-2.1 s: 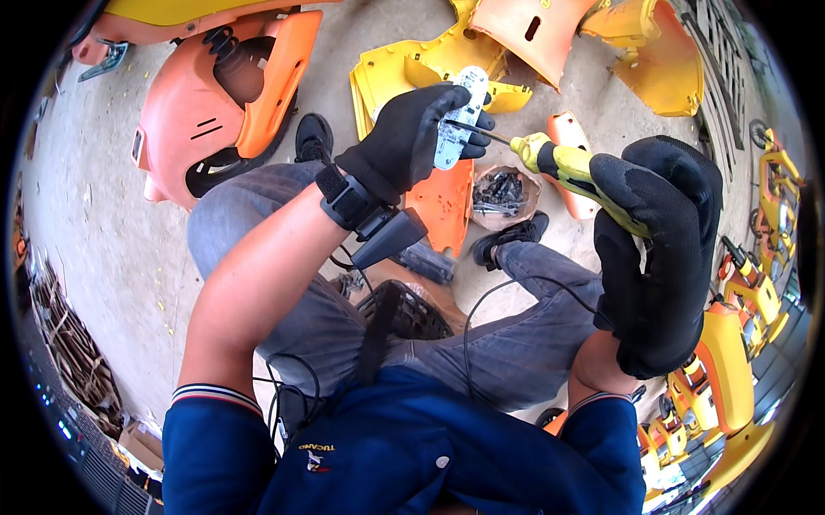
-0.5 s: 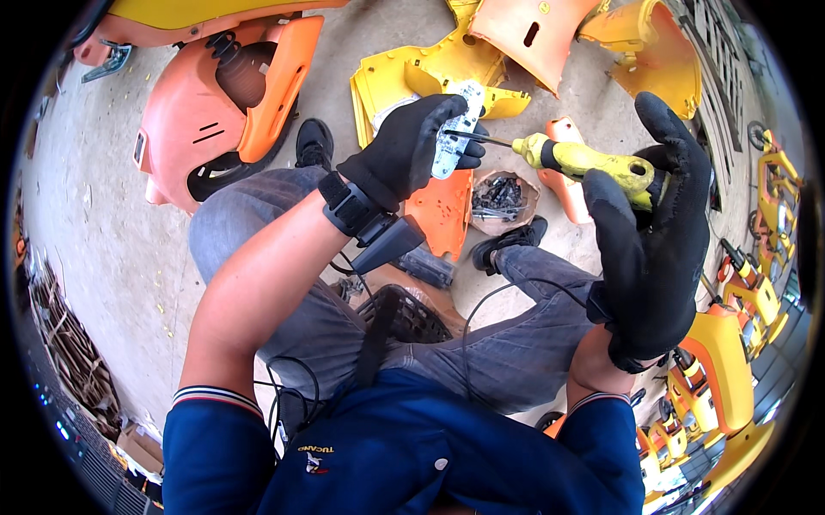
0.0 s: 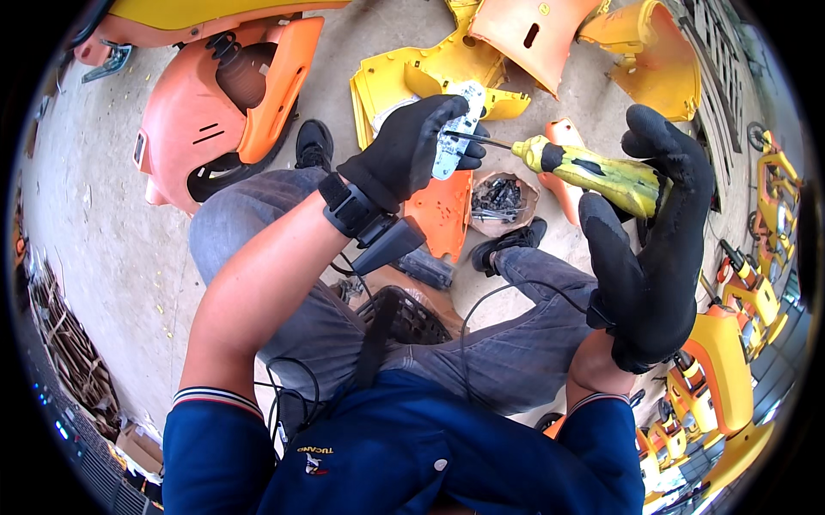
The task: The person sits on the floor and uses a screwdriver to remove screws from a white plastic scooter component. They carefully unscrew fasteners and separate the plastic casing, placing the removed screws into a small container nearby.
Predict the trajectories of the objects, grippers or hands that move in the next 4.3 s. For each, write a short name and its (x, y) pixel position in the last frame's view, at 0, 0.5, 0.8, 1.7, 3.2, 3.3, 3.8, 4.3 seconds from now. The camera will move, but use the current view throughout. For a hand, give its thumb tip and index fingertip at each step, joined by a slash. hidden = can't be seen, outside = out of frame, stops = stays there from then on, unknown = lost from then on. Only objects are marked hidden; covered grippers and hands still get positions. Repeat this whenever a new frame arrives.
yellow and black screwdriver: (552, 157) (548, 159) (537, 172) (542, 176) (555, 208) (553, 206) (561, 213) (557, 215)
white oblong plastic scooter component: (458, 131) (454, 129) (452, 129) (451, 120) (462, 104) stops
left hand: (453, 98)/(475, 119) (451, 98)/(472, 114) (450, 97)/(472, 114) (451, 92)/(473, 98) (454, 71)/(484, 78) (455, 67)/(487, 78) (456, 73)/(491, 80) (459, 75)/(491, 82)
right hand: (600, 190)/(635, 112) (599, 196)/(625, 133) (580, 213)/(597, 175) (581, 224)/(591, 182) (582, 262)/(583, 212) (585, 264)/(577, 213) (583, 266)/(593, 223) (578, 257)/(584, 225)

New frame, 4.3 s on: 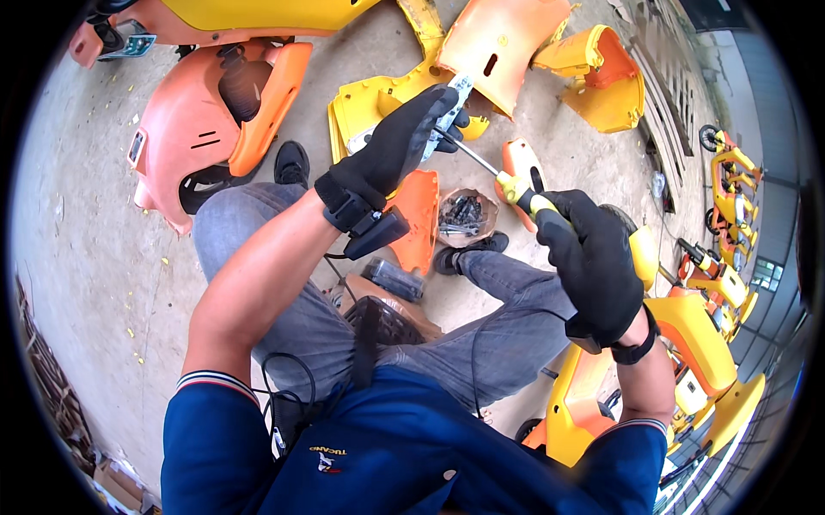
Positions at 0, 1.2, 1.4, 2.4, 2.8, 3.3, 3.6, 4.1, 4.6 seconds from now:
left hand: (442, 95)/(464, 101) (447, 114)/(460, 102) stops
right hand: (542, 224)/(544, 201) (563, 240)/(563, 197) (562, 240)/(562, 196) (558, 239)/(535, 206) (555, 242)/(547, 195) (563, 242)/(566, 194) (558, 239)/(576, 182) (557, 237)/(578, 173) (553, 246)/(578, 177)

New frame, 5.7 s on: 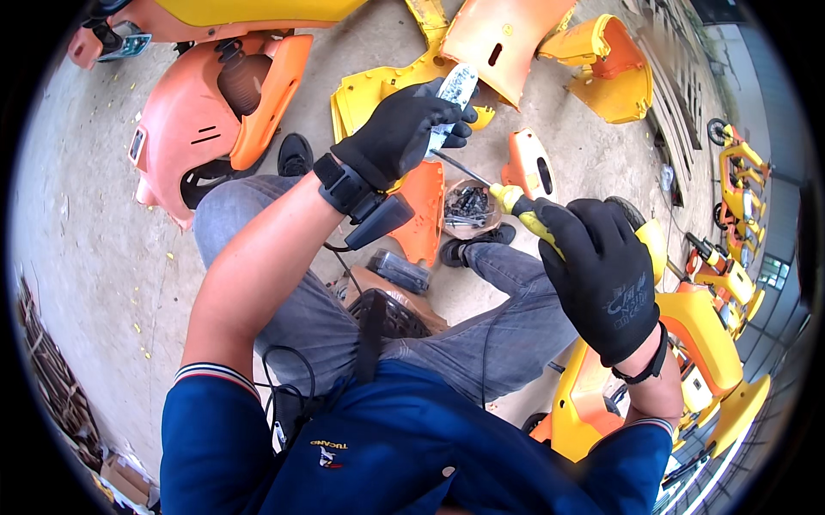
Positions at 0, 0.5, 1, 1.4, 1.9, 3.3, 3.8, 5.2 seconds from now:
yellow and black screwdriver: (518, 203) (512, 213) (536, 204) (572, 164) (564, 160) (555, 170) stops
left hand: (455, 108)/(468, 98) (445, 115)/(463, 125) (452, 94)/(464, 81) (457, 97)/(470, 82) (460, 100)/(471, 84) (464, 114)/(471, 94) (462, 121)/(468, 84) (465, 121)/(470, 86)
right hand: (556, 251)/(548, 211) (535, 251)/(531, 214) (566, 238)/(560, 204) (590, 215)/(604, 172) (580, 210)/(595, 166) (572, 214)/(586, 176) (569, 208)/(579, 181) (566, 205)/(573, 185)

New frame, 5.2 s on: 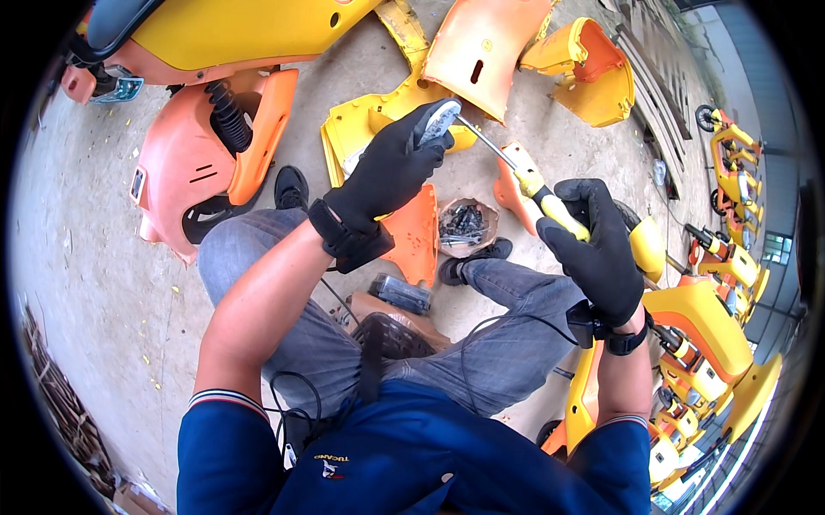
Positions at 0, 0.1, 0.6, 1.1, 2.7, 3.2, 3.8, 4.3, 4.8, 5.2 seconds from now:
yellow and black screwdriver: (536, 189) (537, 189) (535, 190) (530, 186) (526, 189) (519, 190) (519, 184) (518, 186) (517, 192) (517, 195)
left hand: (446, 148)/(449, 112) (446, 146)/(448, 111) (445, 148)/(451, 111) (444, 143)/(448, 107) (444, 142)/(442, 108) (442, 142)/(442, 108) (436, 142)/(435, 101) (436, 141)/(437, 106) (440, 140)/(443, 105) (440, 142)/(444, 105)
right hand: (549, 219)/(555, 198) (549, 221)/(559, 195) (552, 223)/(551, 202) (545, 221)/(558, 192) (546, 226)/(556, 187) (543, 234)/(560, 189) (550, 223)/(568, 194) (542, 224)/(554, 193) (538, 228)/(547, 202) (532, 228)/(531, 210)

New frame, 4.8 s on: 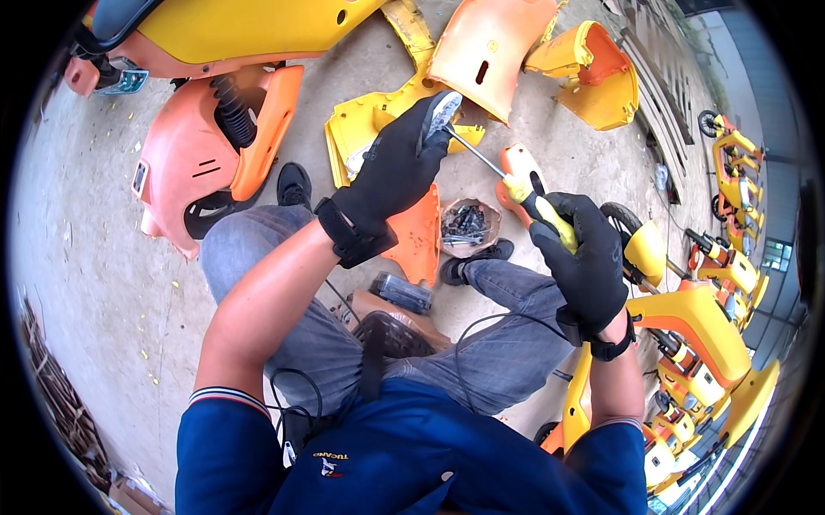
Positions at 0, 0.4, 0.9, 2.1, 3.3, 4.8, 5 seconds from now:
right hand: (543, 230)/(553, 204) (537, 229)/(536, 211) (539, 230)/(544, 207) (539, 227)/(546, 206) (538, 222)/(543, 202) (522, 238)/(538, 203) (524, 236)/(538, 202)

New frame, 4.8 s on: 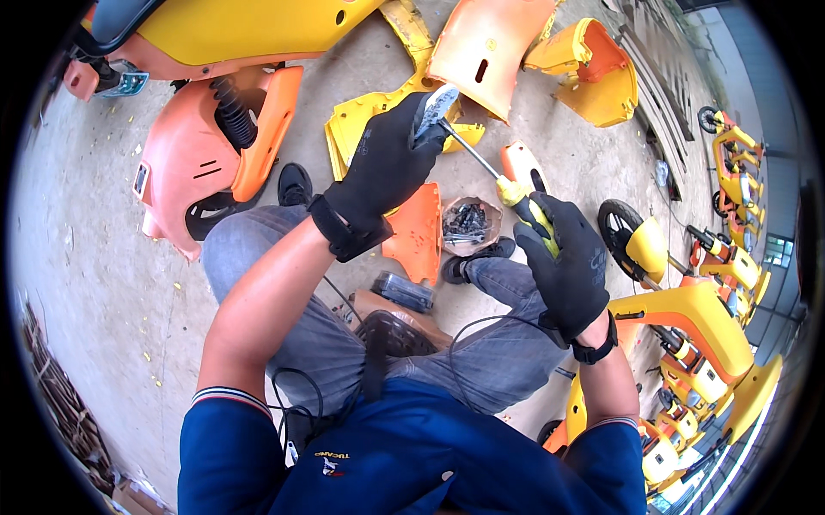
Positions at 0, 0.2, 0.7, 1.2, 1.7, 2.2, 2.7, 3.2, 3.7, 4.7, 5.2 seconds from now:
yellow and black screwdriver: (514, 196) (514, 195) (510, 199) (509, 193) (514, 200) (525, 196) (522, 196) (520, 196) (526, 183) (499, 142) (502, 139)
white oblong plastic scooter component: (433, 117) (433, 118) (431, 114) (428, 114) (421, 110) (421, 116) (424, 119) (423, 118) (424, 121) (466, 134) (471, 137)
left hand: (440, 136)/(443, 107) (439, 135)/(441, 107) (439, 132)/(442, 103) (433, 131)/(436, 102) (441, 128)/(444, 100) (440, 125)/(446, 108) (442, 124)/(449, 112) (442, 119)/(448, 113) (444, 130)/(451, 110) (454, 164)/(476, 123) (450, 164)/(482, 125)
right hand: (522, 234)/(537, 200) (524, 232)/(537, 198) (524, 231)/(518, 215) (523, 231)/(528, 202) (543, 236)/(526, 211) (548, 222)/(526, 215) (541, 221)/(521, 212) (534, 228)/(520, 212) (538, 224)/(524, 203) (476, 154)/(464, 148) (478, 151)/(467, 152)

